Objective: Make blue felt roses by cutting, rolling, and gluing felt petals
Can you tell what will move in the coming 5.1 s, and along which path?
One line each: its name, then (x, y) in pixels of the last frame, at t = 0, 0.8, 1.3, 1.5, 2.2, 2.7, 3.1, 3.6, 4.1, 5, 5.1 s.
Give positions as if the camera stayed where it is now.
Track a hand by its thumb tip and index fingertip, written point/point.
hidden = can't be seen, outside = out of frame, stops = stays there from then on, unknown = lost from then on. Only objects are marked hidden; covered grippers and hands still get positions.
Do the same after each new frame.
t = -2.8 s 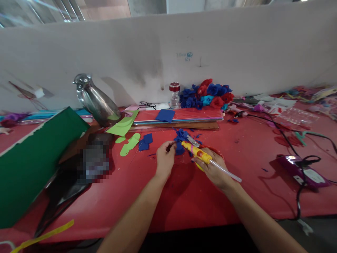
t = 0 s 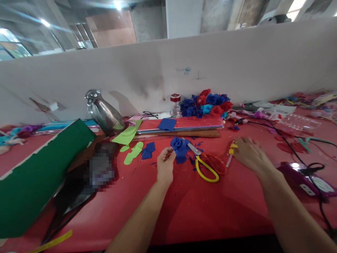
blue felt rose: (178, 144) (167, 140) (167, 138) (167, 139) (168, 140) (169, 140) (168, 140) (164, 140) (169, 140) (171, 142) (172, 142)
left hand: (177, 151)/(174, 150) (169, 148)/(167, 148) (170, 148)/(168, 148) (172, 148)/(168, 150) (172, 149)/(168, 151) (175, 150)/(169, 151) (175, 152)/(169, 151) (173, 152)/(169, 149) (178, 150)/(177, 151) (181, 152)/(177, 155) (182, 152)/(178, 156)

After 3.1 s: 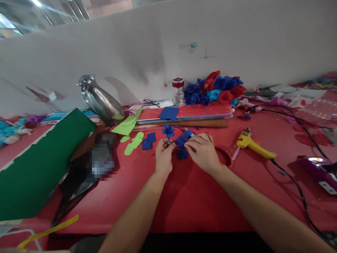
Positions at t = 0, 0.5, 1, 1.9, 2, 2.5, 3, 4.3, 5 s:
blue felt rose: (168, 130) (164, 131) (169, 131) (171, 133) (172, 132) (173, 131) (173, 132) (179, 126) (183, 126)
blue felt petal: (181, 142) (185, 137) (180, 143) (181, 141) (182, 141) (183, 142) (183, 143) (189, 136) (189, 136)
left hand: (175, 144)/(169, 142) (173, 143)/(170, 141) (179, 141)/(177, 143) (182, 143)/(178, 147) (183, 144)/(179, 147) (177, 140)/(177, 142) (178, 140)/(177, 143) (183, 134)/(180, 135) (188, 135)/(184, 136)
right hand: (186, 145)/(184, 146) (190, 138)/(190, 141) (185, 144)/(187, 146) (182, 147)/(182, 142) (183, 147)/(183, 145) (186, 145)/(185, 145) (186, 145)/(185, 144) (191, 135)/(191, 138) (190, 139)/(190, 140)

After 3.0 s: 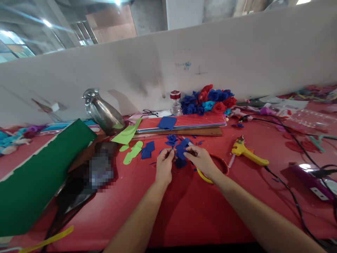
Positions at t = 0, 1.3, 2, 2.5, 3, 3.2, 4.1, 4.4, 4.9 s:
yellow hot glue gun: (242, 150) (242, 150) (242, 150) (242, 150) (242, 150) (242, 150) (247, 140) (211, 154) (205, 157)
blue felt rose: (172, 141) (177, 135) (180, 136) (170, 137) (171, 137) (172, 138) (176, 138) (178, 138) (180, 137)
blue felt petal: (181, 151) (186, 144) (186, 145) (186, 149) stops
left hand: (176, 149)/(175, 152) (181, 143)/(178, 144) (185, 144)/(182, 145) (183, 144)/(180, 146) (184, 146)/(182, 147) (184, 146)/(181, 148) (183, 151)/(184, 151) stops
right hand: (184, 154)/(183, 153) (188, 144)/(189, 146) (187, 148)/(188, 149) (203, 161)/(202, 155) (207, 165)/(207, 159) (209, 165)/(210, 159) (235, 147)/(236, 149) (205, 161)/(213, 170) (198, 162)/(205, 166)

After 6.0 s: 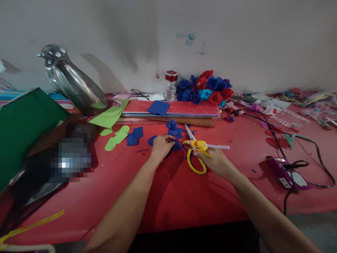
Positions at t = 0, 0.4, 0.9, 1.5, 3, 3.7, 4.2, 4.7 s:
yellow hot glue gun: (199, 146) (224, 137) (195, 148) (198, 145) (229, 138) stops
blue felt petal: (177, 140) (177, 140) (177, 140) (177, 140) (178, 133) (190, 126) stops
left hand: (174, 143)/(175, 141) (174, 143)/(175, 140) (174, 143)/(176, 141) (174, 143)/(176, 140) (178, 142)/(177, 138) (175, 131)/(173, 135) (180, 135)/(177, 138) (181, 137)/(176, 136)
right hand: (194, 151)/(195, 156) (214, 141)/(218, 150) (190, 155)/(196, 160) (192, 150)/(200, 159) (184, 139)/(179, 140) (193, 124)/(191, 127) stops

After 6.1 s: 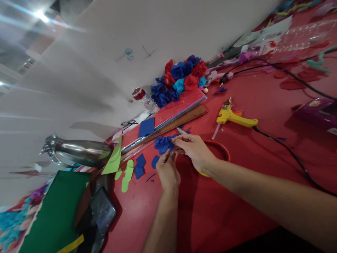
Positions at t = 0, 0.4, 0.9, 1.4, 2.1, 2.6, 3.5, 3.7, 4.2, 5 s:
blue felt rose: (163, 145) (163, 145) (161, 146) (161, 147) (155, 140) (160, 139) (162, 143) (162, 145) stops
left hand: (175, 151)/(173, 150) (176, 150)/(173, 149) (175, 152)/(173, 153) (175, 153)/(174, 151) (166, 150)/(167, 151) (170, 151)/(169, 156) (167, 152)/(167, 149) (166, 152)/(166, 151) (168, 152)/(168, 148) (167, 153)/(170, 151)
right hand: (169, 140)/(173, 144) (169, 141)/(172, 145) (172, 149)/(170, 149) (169, 151)/(171, 151) (170, 149)/(169, 148) (165, 154)/(167, 152) (166, 155)/(168, 153) (166, 156)/(167, 155) (166, 157)/(167, 157) (168, 158)/(166, 160)

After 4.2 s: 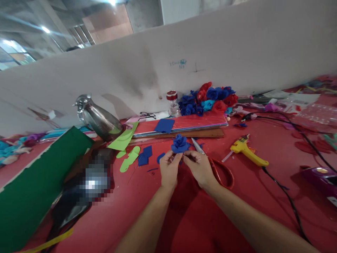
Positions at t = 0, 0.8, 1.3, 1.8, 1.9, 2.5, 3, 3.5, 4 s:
blue felt rose: (180, 145) (180, 146) (184, 145) (177, 146) (176, 146) (176, 145) (187, 148) (183, 147) (181, 149)

